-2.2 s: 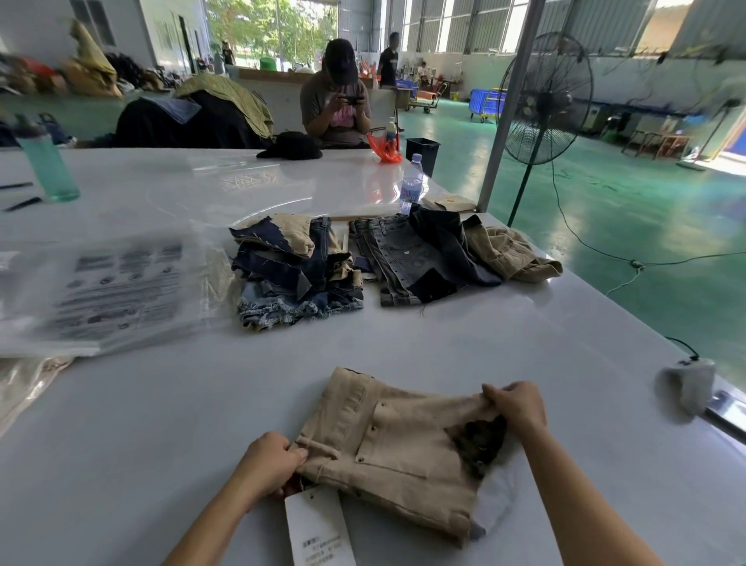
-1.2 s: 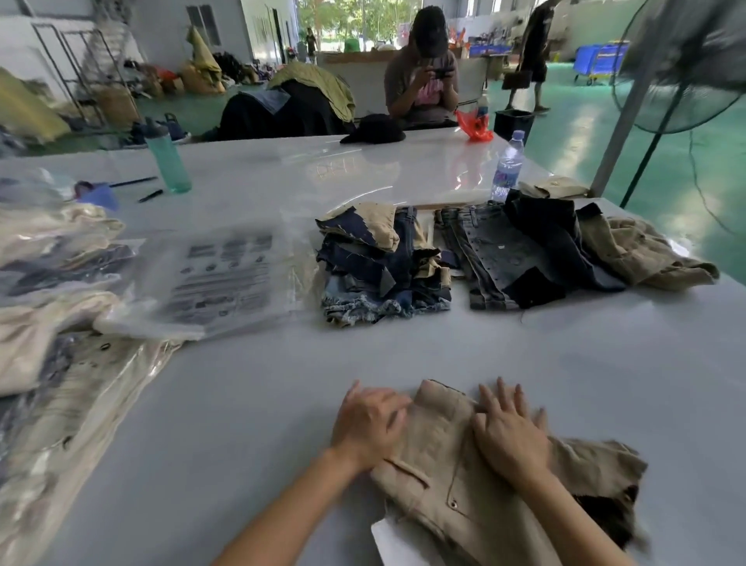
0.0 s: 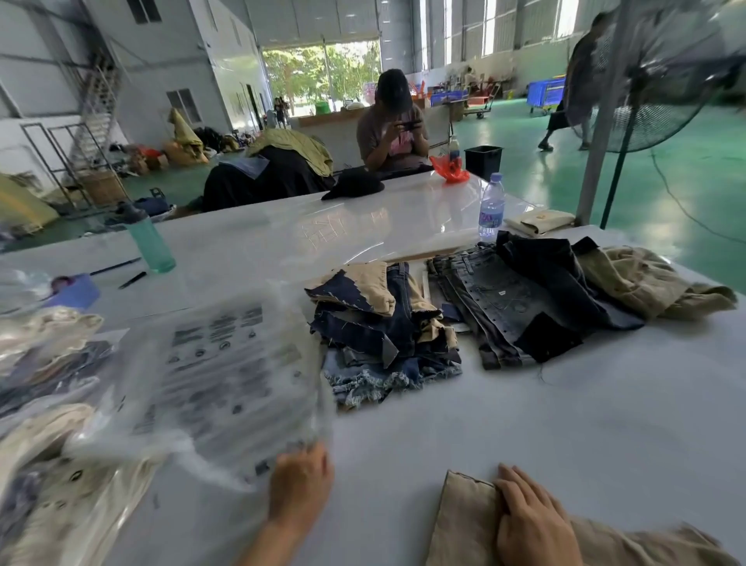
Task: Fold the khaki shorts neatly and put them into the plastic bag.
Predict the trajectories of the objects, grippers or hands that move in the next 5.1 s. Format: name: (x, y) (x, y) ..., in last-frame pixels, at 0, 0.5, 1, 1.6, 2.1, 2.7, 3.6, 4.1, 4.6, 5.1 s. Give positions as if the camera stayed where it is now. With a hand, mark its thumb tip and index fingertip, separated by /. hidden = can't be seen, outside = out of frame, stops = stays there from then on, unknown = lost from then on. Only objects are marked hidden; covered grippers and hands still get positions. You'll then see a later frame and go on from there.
khaki shorts: (548, 539) outside outside outside outside outside outside outside outside outside
clear printed plastic bag: (216, 391) (192, 541) outside outside outside outside outside outside outside outside
right hand: (504, 513)/(486, 500) (460, 512)/(462, 472) outside outside outside (489, 539)/(487, 545) outside/(536, 554) (623, 537)/(603, 516) outside outside/(432, 538)

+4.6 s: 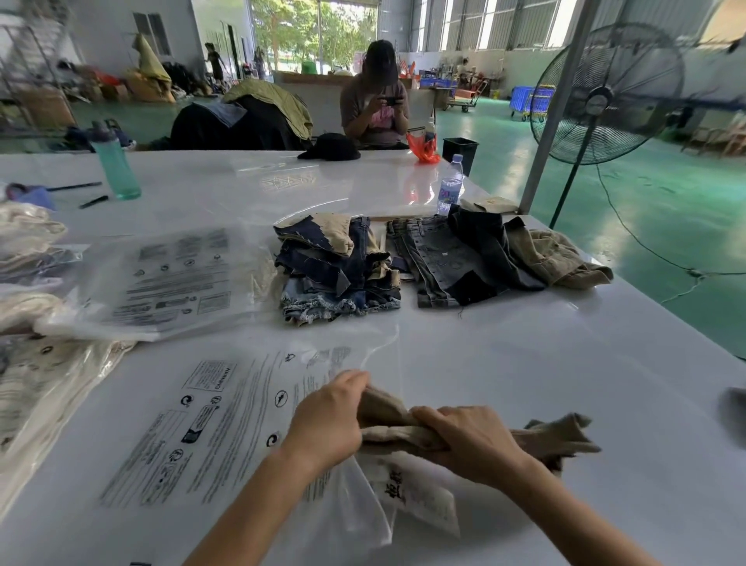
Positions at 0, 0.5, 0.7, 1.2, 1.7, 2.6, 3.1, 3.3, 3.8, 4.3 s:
khaki shorts: (460, 434) (373, 438) (351, 468) (322, 448) (278, 434) (289, 423) (311, 408) (318, 388) (281, 407) (275, 405)
clear printed plastic bag: (233, 438) (235, 427) (235, 432) (255, 429) (254, 424) (268, 430) (275, 420) (289, 387) (274, 415) (275, 418)
left hand: (346, 408)/(370, 374) (371, 427)/(386, 391) (352, 433)/(369, 402) (372, 450)/(390, 400) (372, 450)/(410, 385) (399, 425)/(398, 406) (398, 293)/(395, 301) (343, 242)/(343, 252) (375, 431)/(356, 393) (350, 447)/(347, 435)
right hand: (409, 447)/(408, 412) (357, 420)/(356, 397) (383, 424)/(390, 400) (384, 445)/(388, 436) (364, 430)/(369, 428) (413, 360)/(415, 360) (400, 329)/(399, 342) (400, 424)/(408, 442) (454, 448)/(457, 446) (356, 371)/(363, 344)

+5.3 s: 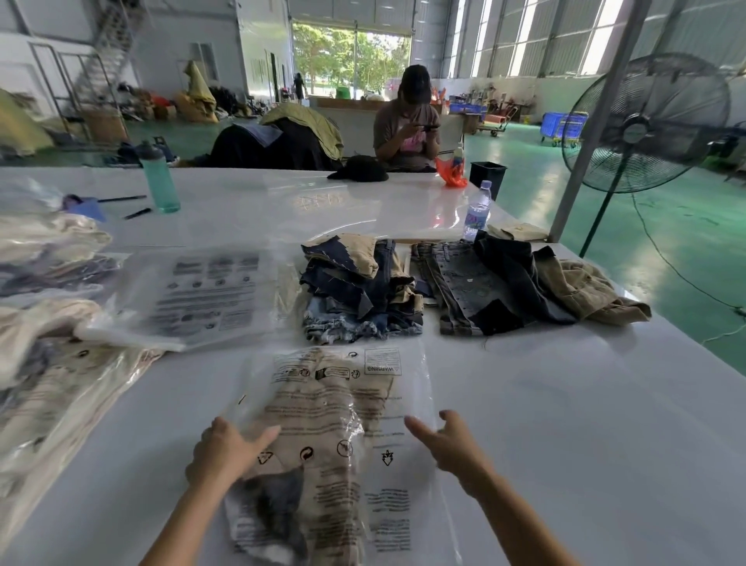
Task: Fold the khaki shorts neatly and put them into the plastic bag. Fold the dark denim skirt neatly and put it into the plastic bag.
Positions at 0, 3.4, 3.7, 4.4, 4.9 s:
dark denim skirt: (469, 287) (437, 431) (451, 438) (480, 373) (411, 305)
left hand: (275, 428)/(219, 435) (401, 451)/(398, 420) (447, 463)/(429, 420) (404, 303)/(333, 201) (298, 233)/(310, 154)
right hand: (404, 419)/(434, 418) (574, 440)/(574, 436) (431, 434)/(452, 420) (524, 191)/(516, 200) (597, 234)/(583, 209)

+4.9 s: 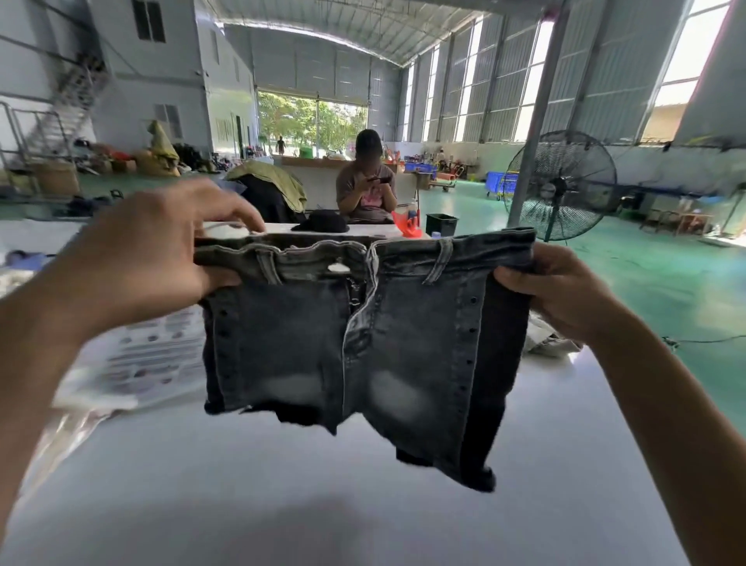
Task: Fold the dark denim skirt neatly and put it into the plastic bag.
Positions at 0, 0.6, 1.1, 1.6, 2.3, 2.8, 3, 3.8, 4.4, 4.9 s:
dark denim skirt: (364, 344) (363, 461) (345, 503) (347, 505) (342, 509) (343, 507) (342, 506) (348, 521) (358, 539) (374, 537)
left hand: (260, 284)/(271, 223) (260, 345)/(266, 331) (324, 438)/(324, 416) (320, 452)/(329, 431) (306, 455)/(309, 447) (327, 439)/(324, 439) (328, 432)/(323, 433) (310, 450)/(312, 432) (293, 474)/(274, 457) (346, 518)/(331, 459)
right hand: (498, 278)/(483, 260) (445, 318)/(446, 318) (362, 442)/(370, 448) (330, 428)/(332, 437) (329, 436)/(334, 425) (340, 433)/(336, 439) (339, 433)/(336, 438) (318, 450)/(313, 433) (415, 439)/(414, 424) (466, 513)/(481, 504)

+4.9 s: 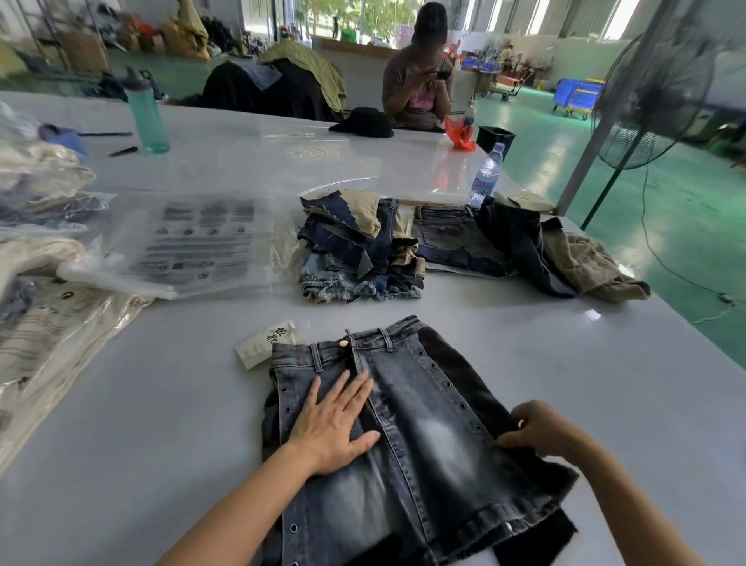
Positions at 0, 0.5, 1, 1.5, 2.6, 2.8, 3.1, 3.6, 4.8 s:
dark denim skirt: (402, 449) (377, 439) (372, 442) (374, 442) (410, 398) (410, 400) (409, 402) (404, 405) (430, 431)
left hand: (376, 430)/(365, 374) (306, 345)/(329, 366) (268, 348)/(282, 343) (292, 353)/(286, 354) (292, 420)/(296, 412) (283, 425)/(287, 413) (317, 368)/(314, 341) (334, 385)/(321, 351) (358, 412)/(333, 422)
right hand: (496, 443)/(513, 437) (357, 507)/(343, 474) (341, 507)/(348, 481) (335, 553)/outside (341, 384)/(322, 360) (327, 425)/(305, 389) (334, 430)/(314, 417) (500, 364)/(518, 357) (530, 469)/(541, 451)

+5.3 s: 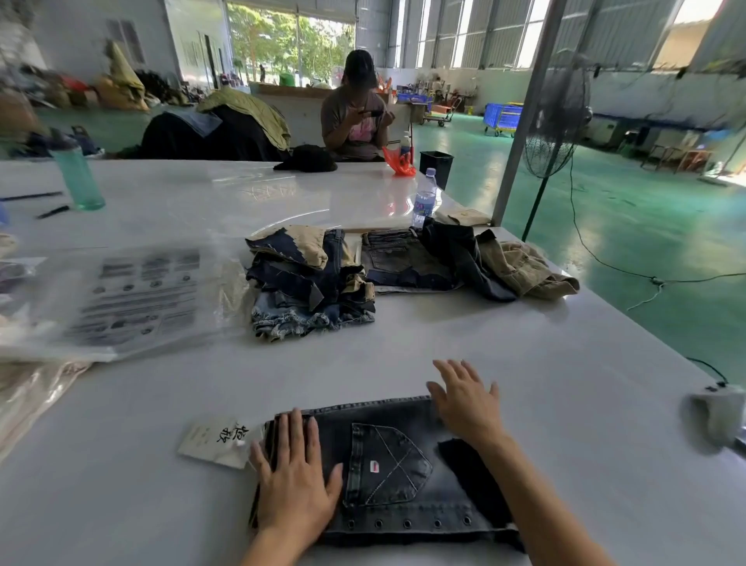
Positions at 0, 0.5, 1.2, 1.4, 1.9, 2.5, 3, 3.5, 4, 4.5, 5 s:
dark denim skirt: (390, 473) (410, 461) (423, 431) stops
clear printed plastic bag: (134, 295) (134, 295) (143, 290) (146, 286) (213, 302) (87, 471) (115, 473) (99, 484) (104, 496) (135, 483) (113, 455)
left hand: (347, 457)/(311, 407) (352, 457)/(338, 406) (177, 334)/(176, 331) (175, 335)/(169, 339) (331, 292)/(326, 306) outside (291, 477)/(280, 475) (282, 501)/(269, 508) (114, 422)/(104, 438) (158, 483)/(141, 489) (201, 429)/(189, 439)
right hand: (431, 383)/(436, 360) (425, 395)/(415, 383) (388, 368)/(398, 378) (387, 361)/(397, 376) (390, 364)/(406, 366) (301, 431)/(306, 416) (296, 447)/(306, 421) (271, 486)/(268, 495) (304, 463)/(307, 464) (310, 371)/(307, 379) (422, 416)/(444, 382)

